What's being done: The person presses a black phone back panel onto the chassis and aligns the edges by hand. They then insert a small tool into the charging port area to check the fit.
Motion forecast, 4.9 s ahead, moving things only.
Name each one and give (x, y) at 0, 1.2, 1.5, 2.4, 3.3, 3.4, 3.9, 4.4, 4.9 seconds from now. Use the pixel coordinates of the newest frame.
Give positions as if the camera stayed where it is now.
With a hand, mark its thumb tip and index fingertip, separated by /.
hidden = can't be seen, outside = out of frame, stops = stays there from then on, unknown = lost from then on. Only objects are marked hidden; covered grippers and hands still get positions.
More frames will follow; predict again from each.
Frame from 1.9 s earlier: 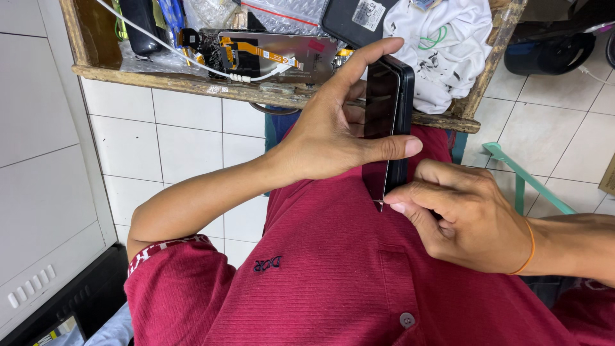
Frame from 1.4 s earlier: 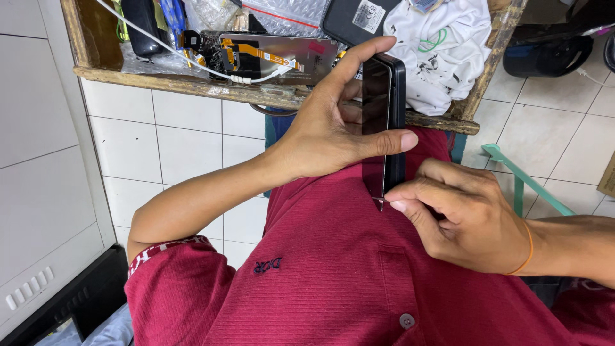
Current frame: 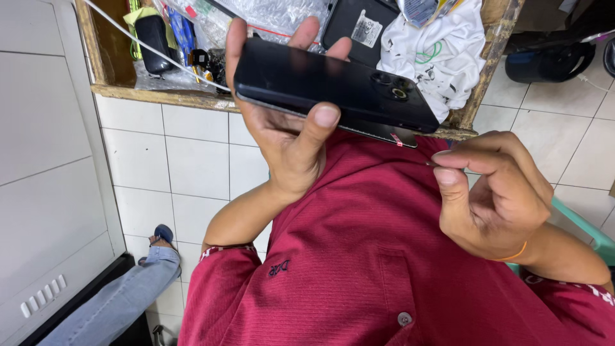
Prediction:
black smartphone: (332, 88) (340, 88) (330, 81) (297, 66) (302, 100) (301, 107) (305, 114) (307, 104) (304, 61)
small thin metal blade: (431, 164) (400, 138) (412, 136) hidden hidden hidden hidden hidden hidden
left hand: (334, 113)/(240, 37) (330, 114)/(230, 51) (319, 108)/(218, 44) (284, 83)/(185, 33) (352, 153)/(223, 54) (357, 159)/(244, 64) (323, 190)/(252, 70) (359, 147)/(242, 68) (298, 79)/(193, 15)
right hand: (437, 162)/(449, 154) (403, 150)/(417, 141) (415, 145)/(429, 137) unknown

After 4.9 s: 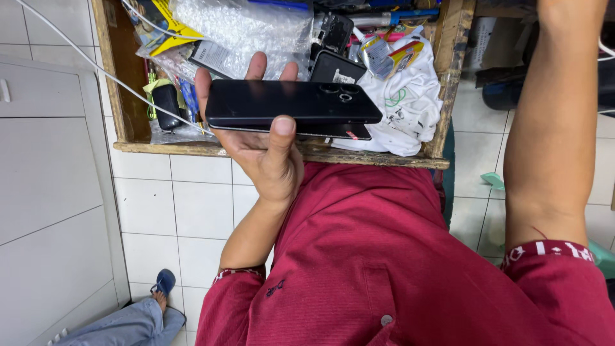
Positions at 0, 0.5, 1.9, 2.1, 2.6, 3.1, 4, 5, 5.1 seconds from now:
black smartphone: (291, 106) (286, 102) (287, 134) stops
left hand: (287, 121)/(205, 78) (280, 117)/(198, 77) (311, 170)/(175, 137) stops
right hand: (530, 15)/(527, 25) (493, 28)/(489, 27) (396, 142)/(392, 136) (397, 143)/(393, 139) (395, 147)/(390, 142) (393, 146)/(391, 139) (395, 146)/(389, 142) stops

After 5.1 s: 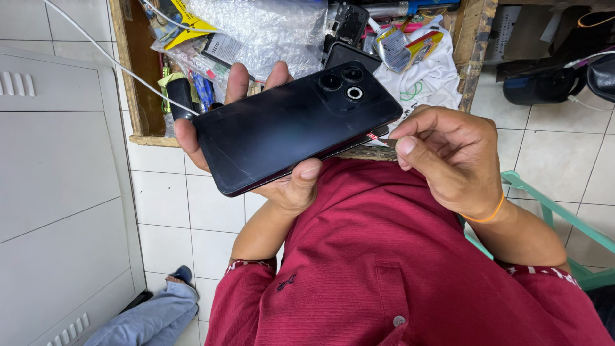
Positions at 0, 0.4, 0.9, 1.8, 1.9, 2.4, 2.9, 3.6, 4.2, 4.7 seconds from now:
black smartphone: (295, 128) (295, 127) (296, 130) (300, 89) (303, 90) (305, 86) (306, 90) stops
left hand: (317, 165)/(181, 126) (317, 165)/(183, 127) (320, 166)/(182, 133) (293, 95)/(218, 57) (292, 92)/(225, 53) (297, 93)/(226, 53) (299, 97)/(228, 56) (302, 101)/(227, 58) (302, 102)/(227, 59) (304, 105)/(225, 61)
right hand: (403, 142)/(395, 137) (402, 140)/(395, 137) (401, 143)/(394, 137) outside/(539, 9) (504, 39)/(510, 38) (389, 135)/(395, 136) (393, 141)/(397, 136) (384, 138)/(392, 137) stops

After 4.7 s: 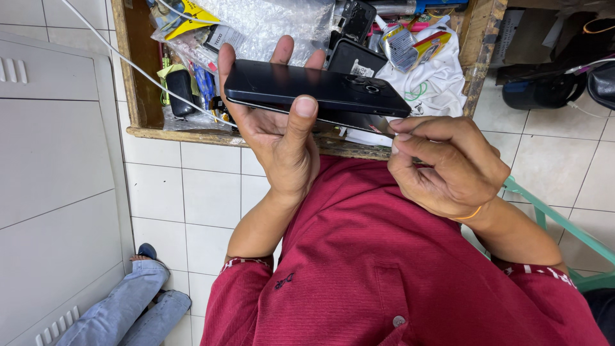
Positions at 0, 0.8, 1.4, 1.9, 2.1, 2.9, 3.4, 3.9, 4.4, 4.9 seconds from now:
black smartphone: (315, 92) (317, 98) (323, 101) stops
left hand: (312, 104)/(231, 54) (321, 121)/(224, 63) (331, 128)/(233, 60) (335, 136)/(234, 64) stops
right hand: (392, 138)/(403, 139) (400, 138)/(399, 134) (403, 145)/(387, 135) (405, 146)/(392, 135) (407, 147)/(393, 136) (407, 145)/(396, 134) stops

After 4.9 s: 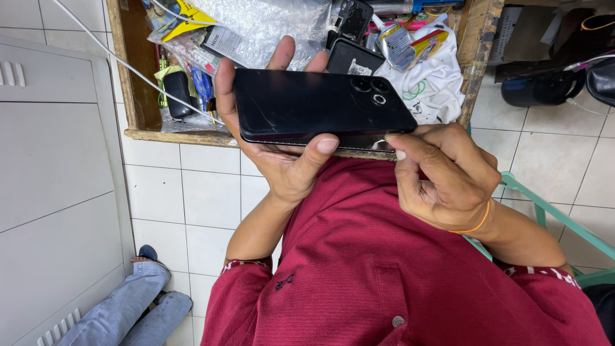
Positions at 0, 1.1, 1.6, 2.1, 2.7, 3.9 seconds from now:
black smartphone: (323, 107) (304, 95) (303, 95) (311, 94) (324, 108) (365, 140)
left hand: (334, 142)/(230, 69) (304, 114)/(219, 62) (302, 113)/(221, 58) (299, 105)/(233, 42) (331, 137)/(246, 51) (307, 129)/(297, 100)

